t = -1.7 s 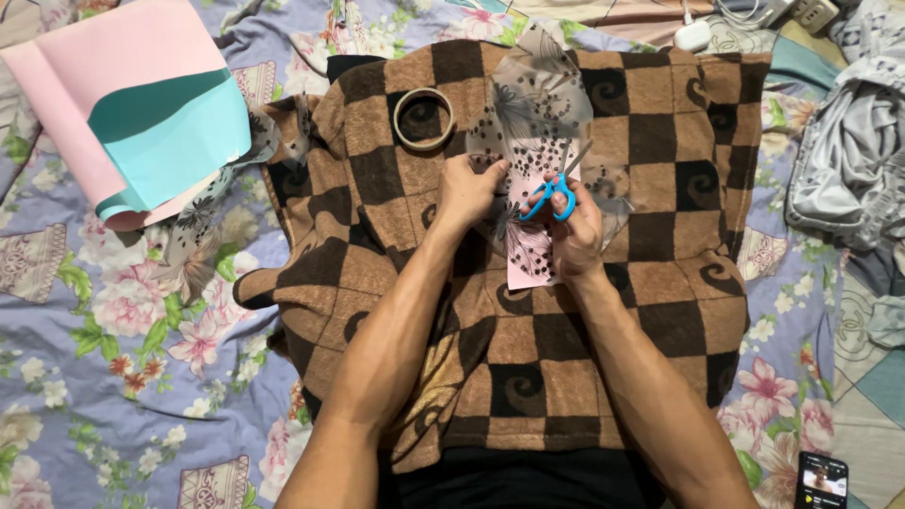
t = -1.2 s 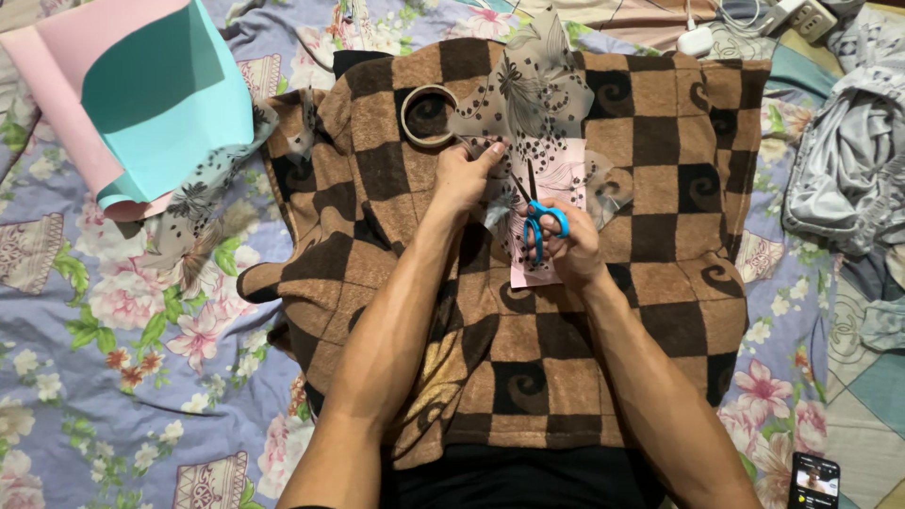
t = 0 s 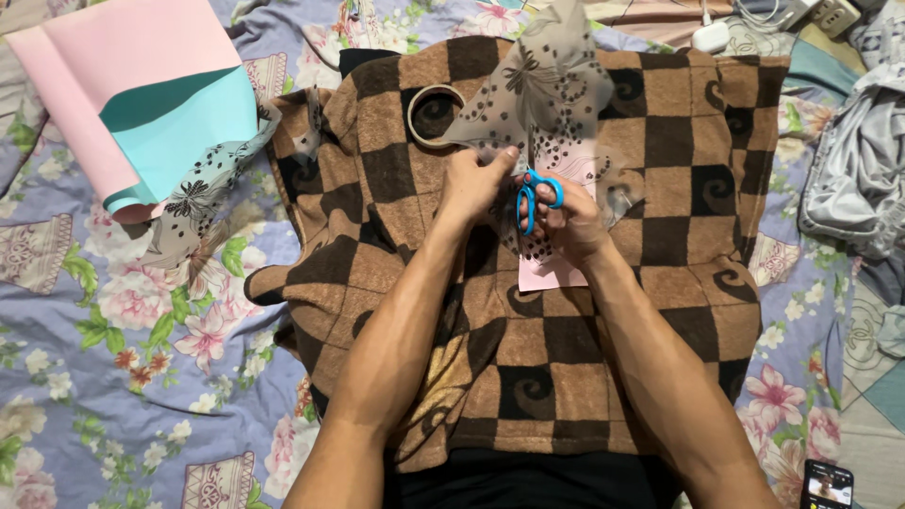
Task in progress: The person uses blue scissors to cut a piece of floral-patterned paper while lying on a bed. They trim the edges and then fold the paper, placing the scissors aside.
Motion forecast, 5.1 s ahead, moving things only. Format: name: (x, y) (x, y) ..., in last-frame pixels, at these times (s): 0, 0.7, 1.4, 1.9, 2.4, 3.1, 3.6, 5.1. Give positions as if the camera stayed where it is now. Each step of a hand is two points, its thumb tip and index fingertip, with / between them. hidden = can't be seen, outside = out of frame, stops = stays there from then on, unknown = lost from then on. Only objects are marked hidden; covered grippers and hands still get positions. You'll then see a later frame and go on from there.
blue-handled scissors: (533, 185) (534, 183) (534, 185) (533, 189) (533, 191) (535, 194) (543, 212) (577, 179)
translucent floral-patterned paper: (544, 124) (553, 128) (551, 125) (552, 126) (550, 125) (550, 129) (553, 130) (562, 151)
left hand: (512, 152)/(508, 160) (516, 159)/(512, 174) (516, 151)/(517, 164) (502, 127)/(497, 140) (497, 131)/(498, 143) (501, 130)/(498, 143) (504, 135)/(509, 147) (506, 178)/(493, 186)
right hand: (544, 185)/(519, 179) (540, 189)/(523, 177) (537, 192)/(522, 179) (534, 203)/(521, 188) (533, 207)/(520, 193) (536, 210)/(523, 195) (551, 218)/(528, 211) (563, 188)/(584, 170)

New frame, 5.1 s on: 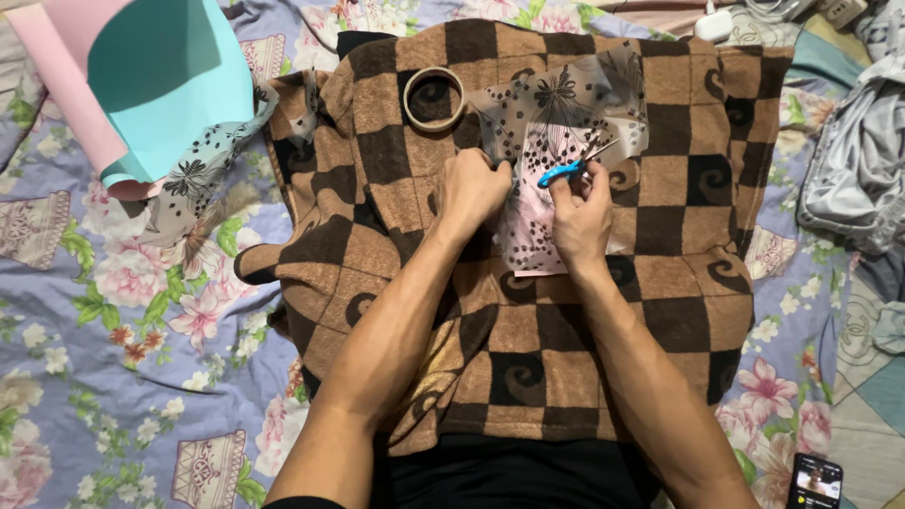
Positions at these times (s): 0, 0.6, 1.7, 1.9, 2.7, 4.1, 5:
blue-handled scissors: (573, 167) (539, 177) (533, 174) (534, 173) (535, 170) (546, 174) (556, 189)
left hand: (502, 165)/(488, 172) (495, 135)/(494, 147) (508, 133)/(506, 144) (508, 139)/(508, 150) (510, 141)/(514, 155) (510, 141)/(514, 155) (513, 148)/(512, 165)
right hand: (558, 176)/(580, 158) (562, 170)/(526, 183) (545, 181)/(520, 174) (548, 176)/(526, 175) (544, 177)/(525, 169) (563, 193)/(534, 170) (572, 207)/(551, 186)

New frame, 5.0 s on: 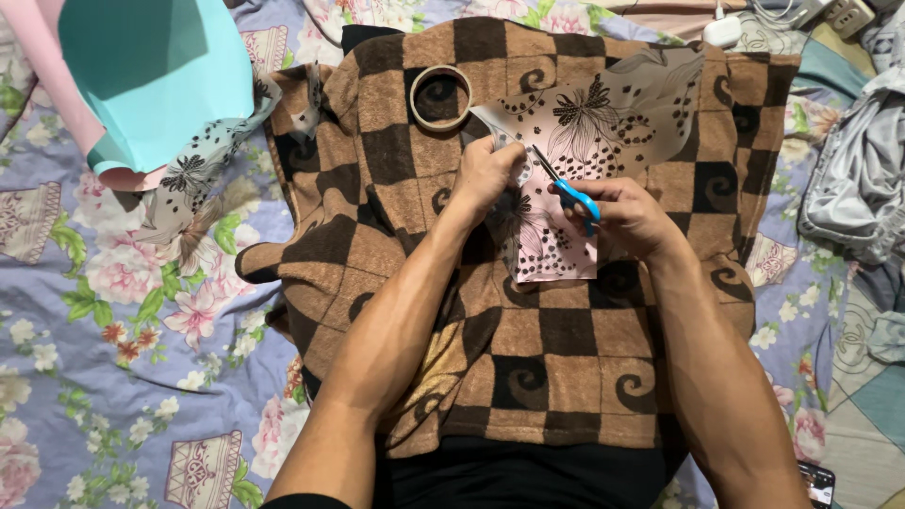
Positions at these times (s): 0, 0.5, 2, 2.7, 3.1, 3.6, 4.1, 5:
translucent floral-patterned paper: (583, 148) (575, 154) (583, 157) (577, 157) (570, 161) (576, 170) (570, 173) (570, 178)
left hand: (522, 147)/(520, 164) (512, 132)/(517, 148) (521, 142)/(529, 156) (523, 151)/(519, 154) (523, 148)/(523, 144) (525, 154)/(518, 155) (524, 159)/(520, 151) (528, 167)/(526, 143)

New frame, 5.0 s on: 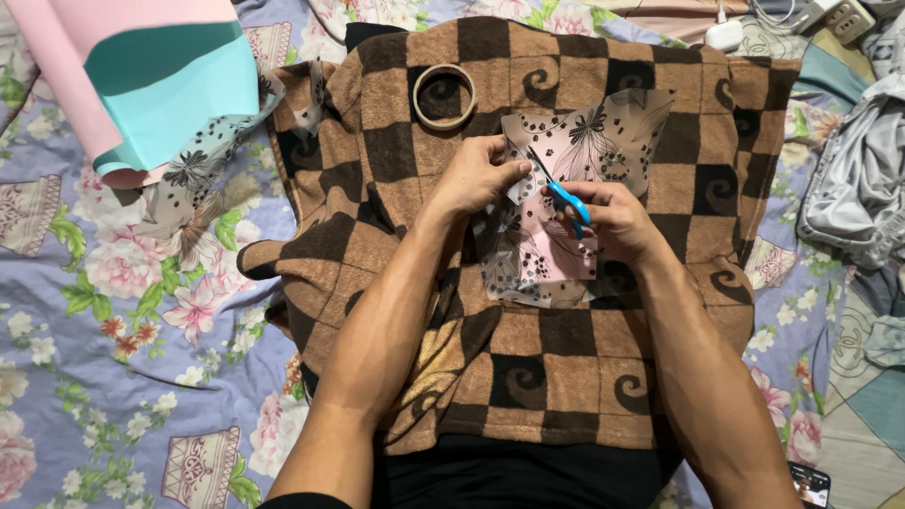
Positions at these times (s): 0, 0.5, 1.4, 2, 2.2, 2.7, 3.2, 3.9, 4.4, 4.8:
blue-handled scissors: (560, 191) (560, 191) (559, 193) (557, 185) (558, 181) (556, 183) (559, 181) (555, 183) (545, 180) (572, 158)
translucent floral-patterned paper: (570, 178) (573, 178) (571, 177) (576, 173) (574, 174) (578, 174) (581, 179) (578, 183) (578, 185) (570, 199)
left hand: (528, 167)/(526, 144) (528, 166)/(525, 146) (517, 146)/(506, 111) (523, 174)/(509, 110) (529, 167)/(505, 87) (522, 173)/(501, 92) (525, 185)/(530, 116) (523, 186)/(517, 113) (523, 195)/(518, 117) (508, 153)/(483, 92)
right hand: (570, 210)/(547, 190) (573, 212)/(552, 192) (571, 210)/(549, 192) (584, 194)/(552, 183) (586, 190)/(553, 179) (579, 197)/(550, 181) (595, 188)/(556, 180) (580, 200)/(555, 180) (568, 196)/(543, 176) (569, 190)/(560, 156)

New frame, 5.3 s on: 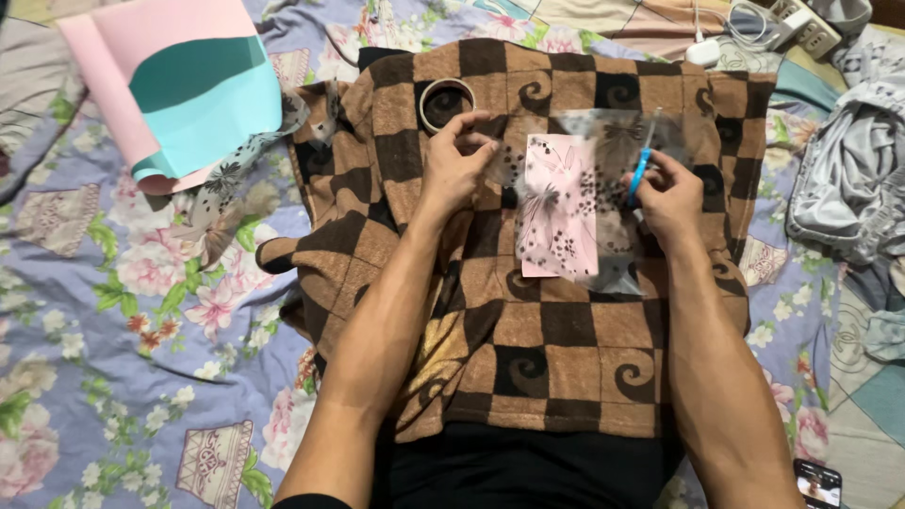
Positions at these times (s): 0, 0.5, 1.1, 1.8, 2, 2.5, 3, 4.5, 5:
blue-handled scissors: (643, 160) (588, 169) (561, 175) (550, 171) (557, 168) (571, 153) (563, 168) (537, 182) (536, 183)
left hand: (492, 149)/(485, 120) (504, 165)/(497, 144) (516, 168)/(512, 163) (524, 175)/(518, 164) (512, 161)/(510, 158) (527, 177)/(518, 155) (521, 155)/(518, 140) (514, 152)/(508, 130) (513, 152)/(507, 131)
right hand: (627, 175)/(642, 150) (580, 183)/(593, 153) (546, 190)/(563, 162) (537, 188)/(546, 161) (542, 188)/(554, 159) (560, 176)/(565, 145) (552, 181)/(545, 163) (530, 203)/(523, 178) (530, 204)/(523, 178)

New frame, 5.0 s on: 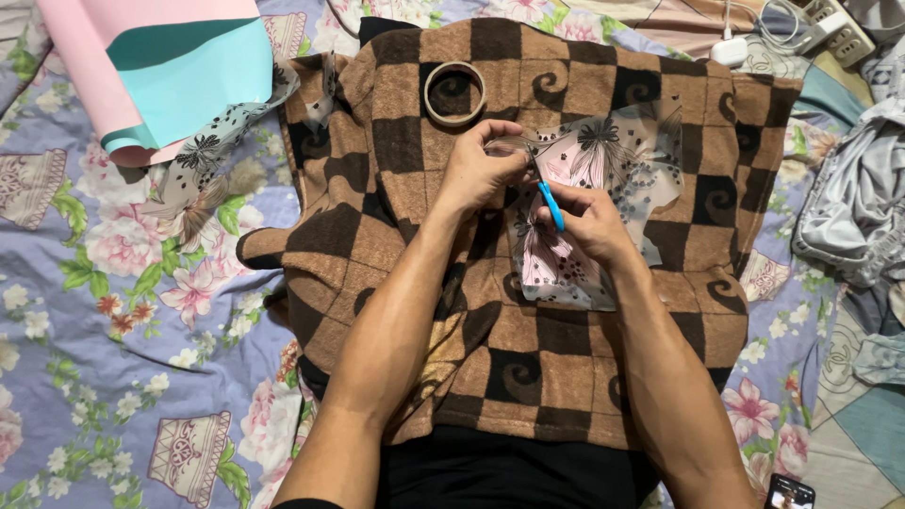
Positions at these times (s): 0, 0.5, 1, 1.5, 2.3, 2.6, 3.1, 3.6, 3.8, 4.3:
blue-handled scissors: (546, 191) (545, 190) (601, 160) (612, 160) (548, 201) (547, 206) (539, 210) stops
left hand: (524, 156)/(519, 132) (524, 156)/(519, 131) (526, 156)/(528, 137) (534, 146)/(522, 109) (510, 138)/(514, 118) (516, 143)/(523, 118) (521, 149)/(530, 123) (522, 152)/(530, 127) (523, 153)/(531, 128) (517, 146)/(528, 125)
right hand: (538, 213)/(531, 184) (537, 214)/(531, 185) (585, 164)/(580, 148) (586, 160)/(601, 144) (541, 215)/(527, 194) (541, 220)/(526, 200) (535, 228)/(523, 205) stops

